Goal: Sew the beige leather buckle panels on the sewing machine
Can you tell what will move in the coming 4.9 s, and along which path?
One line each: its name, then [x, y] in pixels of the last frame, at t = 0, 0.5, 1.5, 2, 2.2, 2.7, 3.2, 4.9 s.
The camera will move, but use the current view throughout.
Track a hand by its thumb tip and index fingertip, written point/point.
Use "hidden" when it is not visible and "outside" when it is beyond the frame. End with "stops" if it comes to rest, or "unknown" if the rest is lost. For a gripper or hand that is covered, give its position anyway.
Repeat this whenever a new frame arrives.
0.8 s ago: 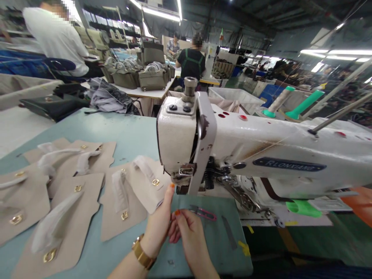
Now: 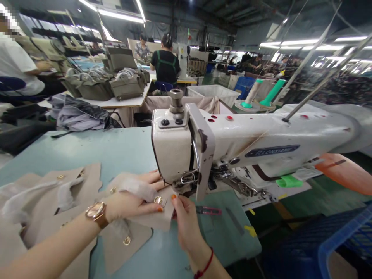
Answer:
beige leather panel with wrapped handle and gold buckles: [141, 201] [133, 212] [138, 207] [139, 202] [139, 199] [132, 197] [130, 199] [148, 245]
left hand: [163, 204]/[171, 187] [170, 216]/[172, 194] [172, 196]/[172, 189] [169, 186]/[161, 190] [174, 178]/[163, 178] [166, 219]/[168, 222] [172, 194]/[170, 202] [178, 206]/[184, 217]
right hand: [173, 198]/[174, 210] [178, 198]/[177, 210] [183, 202]/[179, 226] [178, 193]/[176, 210] [177, 190]/[174, 204] [176, 192]/[171, 204] [180, 208]/[171, 222] [193, 201]/[192, 215]

